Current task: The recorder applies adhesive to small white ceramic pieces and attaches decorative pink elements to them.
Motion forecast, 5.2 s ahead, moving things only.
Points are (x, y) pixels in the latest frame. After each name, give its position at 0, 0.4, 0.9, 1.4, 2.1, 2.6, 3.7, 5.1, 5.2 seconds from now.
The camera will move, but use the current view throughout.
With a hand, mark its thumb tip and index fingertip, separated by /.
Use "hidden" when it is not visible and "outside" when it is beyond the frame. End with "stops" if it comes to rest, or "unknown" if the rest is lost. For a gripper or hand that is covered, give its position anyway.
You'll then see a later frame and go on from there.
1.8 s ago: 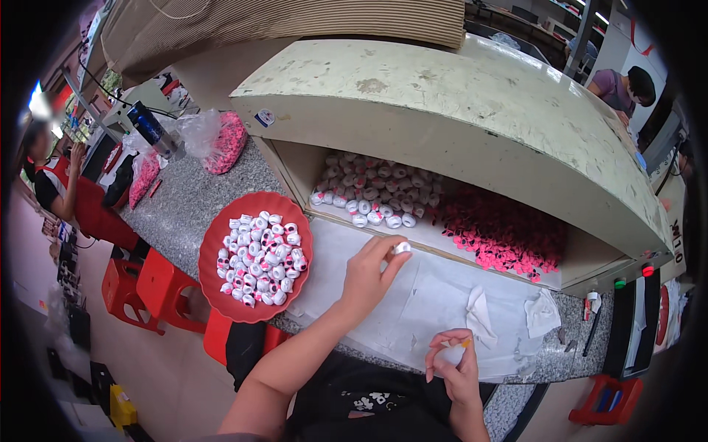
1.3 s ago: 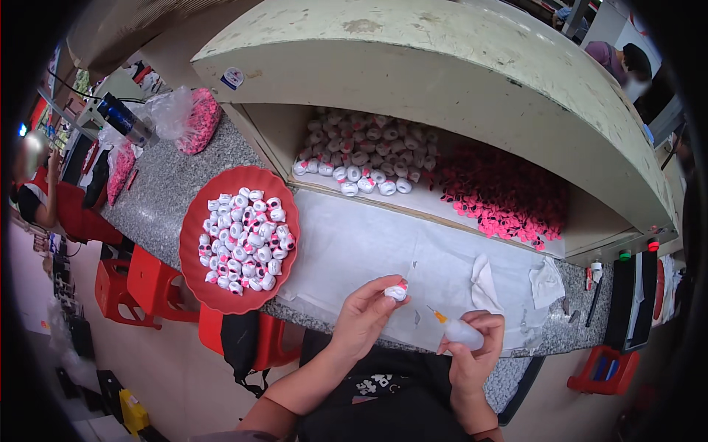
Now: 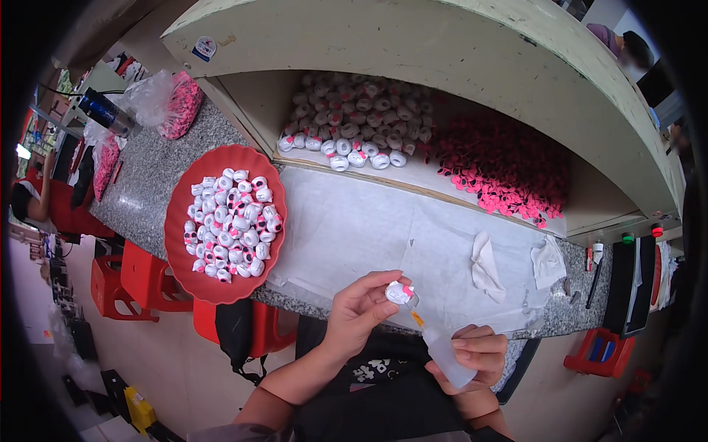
glue bottle with orange nozzle: (446, 354) (445, 353) (447, 354) (449, 353) (456, 182) (485, 187) (465, 312) (452, 320) (451, 320)
small white ceramic piece: (398, 293) (402, 294) (405, 297) (408, 295) (357, 274) (364, 269) (408, 296) (413, 315) (412, 315)
pink and black decoration: hidden hidden hidden hidden hidden (460, 182) (416, 313) (413, 320) (413, 320)
left hand: (396, 309)/(398, 274) (399, 311)/(401, 276) (401, 312)/(403, 280) (405, 312)/(411, 284) (360, 289)/(351, 254) (367, 286)/(360, 248) (399, 307)/(402, 285) (402, 323)/(409, 306) (401, 323)/(409, 306)
right hand: (419, 365)/(459, 357) (418, 363)/(456, 358) (420, 365)/(460, 357) (419, 364)/(460, 354) (459, 188)/(460, 175) (461, 189)/(464, 181) (421, 317)/(440, 303) (414, 322)/(416, 303) (413, 321)/(416, 303)

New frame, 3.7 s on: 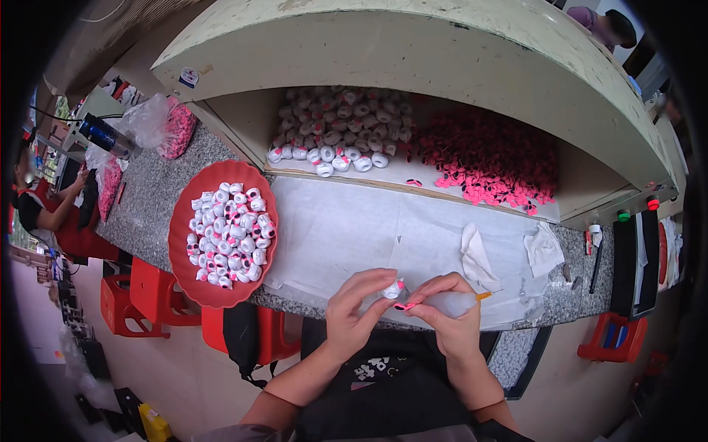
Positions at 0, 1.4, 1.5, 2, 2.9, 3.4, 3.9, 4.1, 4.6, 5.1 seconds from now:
glue bottle with orange nozzle: (454, 303) (440, 311) (439, 311) (439, 310) (439, 307) (438, 309) (437, 305) (436, 300) (433, 292) (460, 296)
small white ceramic piece: (393, 288) (400, 307) (399, 306) (400, 303) (400, 300) (397, 303) (399, 294) (399, 301) (228, 229) hidden
left hand: (389, 302)/(389, 279) (391, 316)/(397, 299) (390, 316)/(396, 299) (391, 316)/(398, 293) (393, 312)/(397, 292) (387, 313)/(393, 297) (389, 305)/(396, 285) (393, 313)/(395, 292) (252, 242)/(234, 220) (368, 171)/(366, 155)
right hand: (410, 310)/(428, 295) (403, 315)/(404, 296) (402, 314)/(404, 296) (405, 313)/(407, 294) (406, 310)/(408, 292) (401, 316)/(404, 297) (403, 308)/(407, 288) (401, 309)/(405, 292) (401, 296)/(408, 259) (430, 298)/(441, 265)

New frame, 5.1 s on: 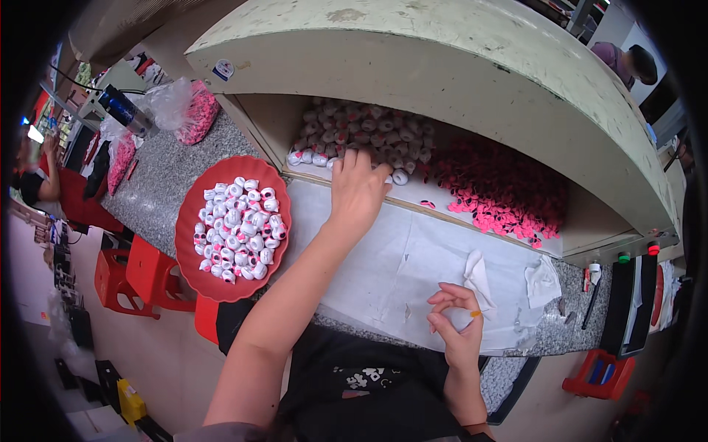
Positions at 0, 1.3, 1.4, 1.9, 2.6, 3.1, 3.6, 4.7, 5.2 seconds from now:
glue bottle with orange nozzle: (458, 318) (429, 363) (426, 363) (427, 363) (427, 364) (421, 363) (457, 329) (454, 310) (439, 317)
small white ceramic piece: (386, 178) (382, 298) (384, 300) (383, 300) (384, 302) (388, 307) (365, 283) (382, 292) (392, 303)
pink and black decoration: (427, 203) (427, 203) (427, 203) (427, 203) (427, 203) (427, 203) (427, 203) (410, 308) (395, 315)
left hand: (383, 186)/(383, 170) (379, 312)/(383, 281) (379, 313)/(384, 282) (379, 314)/(383, 283) (382, 316)/(384, 285) (387, 321)/(391, 294) (366, 302)/(365, 272) (380, 308)/(381, 277) (388, 314)/(394, 294)
right hand: (429, 318)/(443, 287) (399, 374)/(441, 361) (397, 374)/(436, 363) (399, 372)/(434, 363) (398, 376)/(435, 364) (395, 375)/(430, 364) (432, 325)/(464, 315) (414, 310)/(424, 304) (405, 320)/(411, 314)

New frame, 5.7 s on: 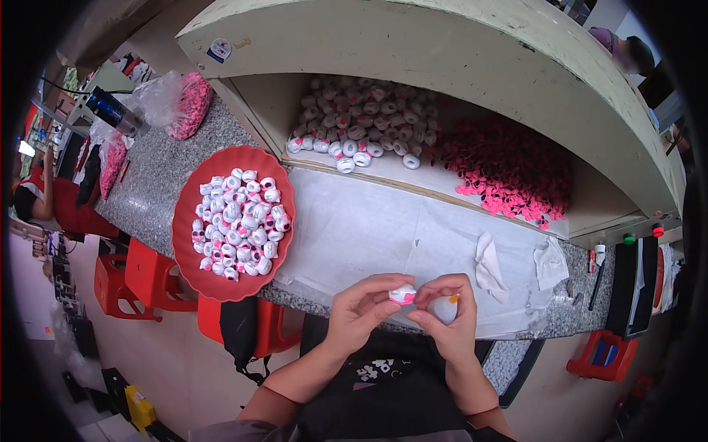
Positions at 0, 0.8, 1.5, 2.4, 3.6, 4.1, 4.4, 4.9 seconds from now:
glue bottle with orange nozzle: (445, 308) (444, 310) (447, 312) (442, 310) (458, 302) (467, 300) (487, 321) (455, 353)
small white ceramic piece: (403, 294) (409, 307) (414, 306) (411, 302) (241, 168) stops
small white ceramic piece: (412, 161) (412, 161) (412, 161) (412, 161) (412, 162) (412, 220) (404, 272) (407, 290)
pink and black decoration: (405, 302) (413, 313) (416, 312) (413, 309) hidden hidden hidden hidden
left hand: (395, 309)/(399, 284) (402, 316)/(409, 297) (405, 319)/(411, 295) (401, 314)/(408, 293) (404, 180)/(406, 162) (405, 215)/(412, 208) (394, 282)/(397, 261) (400, 306)/(405, 273)
right hand: (411, 309)/(427, 287) (406, 321)/(419, 300) (416, 317)/(417, 295) (412, 312)/(416, 293) (426, 309)/(442, 269) (458, 310)/(466, 288) (470, 327)/(495, 313) (423, 366)/(470, 353)

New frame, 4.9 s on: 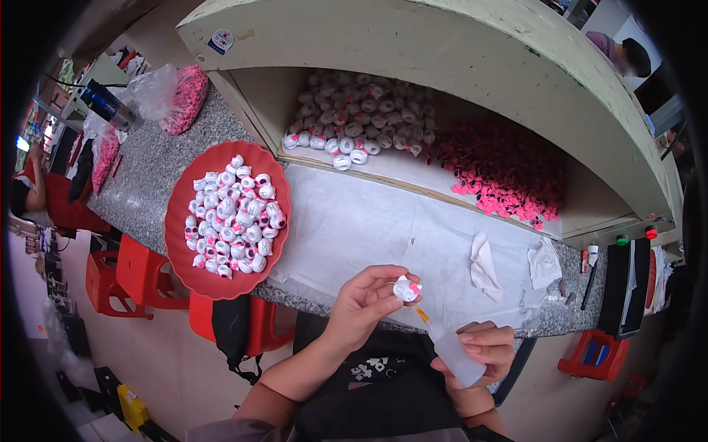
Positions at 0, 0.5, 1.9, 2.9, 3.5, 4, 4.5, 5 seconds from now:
glue bottle with orange nozzle: (454, 351) (453, 354) (451, 349) (458, 179) (429, 235) (461, 302) (451, 298) (438, 314)
small white ceramic piece: (406, 288) (408, 290) (407, 289) (347, 254) (344, 257) (395, 276) (404, 287) (402, 300)
left hand: (398, 305)/(404, 271) (401, 304)/(404, 272) (404, 306)/(407, 282) (358, 264)/(353, 235) (352, 272)/(343, 238) (392, 293)/(391, 264) (396, 301)/(400, 280) (390, 311)/(398, 293)
right hand: (422, 364)/(469, 351) (423, 365)/(469, 353) (422, 359)/(463, 348) (460, 182)/(454, 172) (437, 239)/(424, 219) (422, 308)/(429, 299) (413, 303)/(423, 296) (404, 319)/(416, 292)

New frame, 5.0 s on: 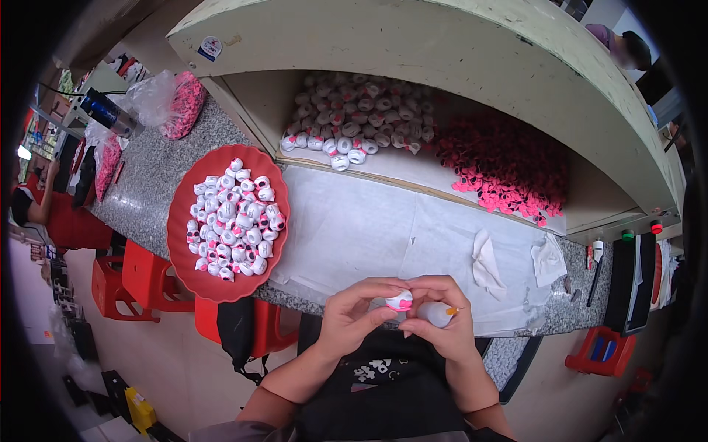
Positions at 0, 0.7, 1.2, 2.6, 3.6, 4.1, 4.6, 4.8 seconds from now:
glue bottle with orange nozzle: (438, 314) (443, 309) (443, 310) (498, 284) (447, 303) (443, 310) (447, 313) (456, 323)
small white ceramic piece: (399, 301) (408, 307) (407, 303) (401, 286) (408, 297) (405, 301) (409, 305) (415, 319)
pink and black decoration: (403, 308) (411, 313) (409, 310) (403, 293) (410, 305) (407, 309) (411, 312) (419, 326)
crumpled white tissue: (487, 264) (487, 264) (487, 264) (474, 263) (441, 257) stops
left hand: (390, 312)/(397, 293) (399, 316)/(407, 300) (396, 313)/(406, 294) (395, 298)/(397, 276) (398, 309)/(403, 287) (398, 315)/(401, 293) (401, 318)/(403, 296) (409, 333)/(414, 313)
right hand: (404, 320)/(416, 293) (407, 317)/(412, 296) (406, 317)/(412, 294) (479, 281)/(485, 271) (410, 309)/(415, 289) (409, 314)/(412, 292) (414, 315)/(416, 296) (420, 329)/(424, 309)

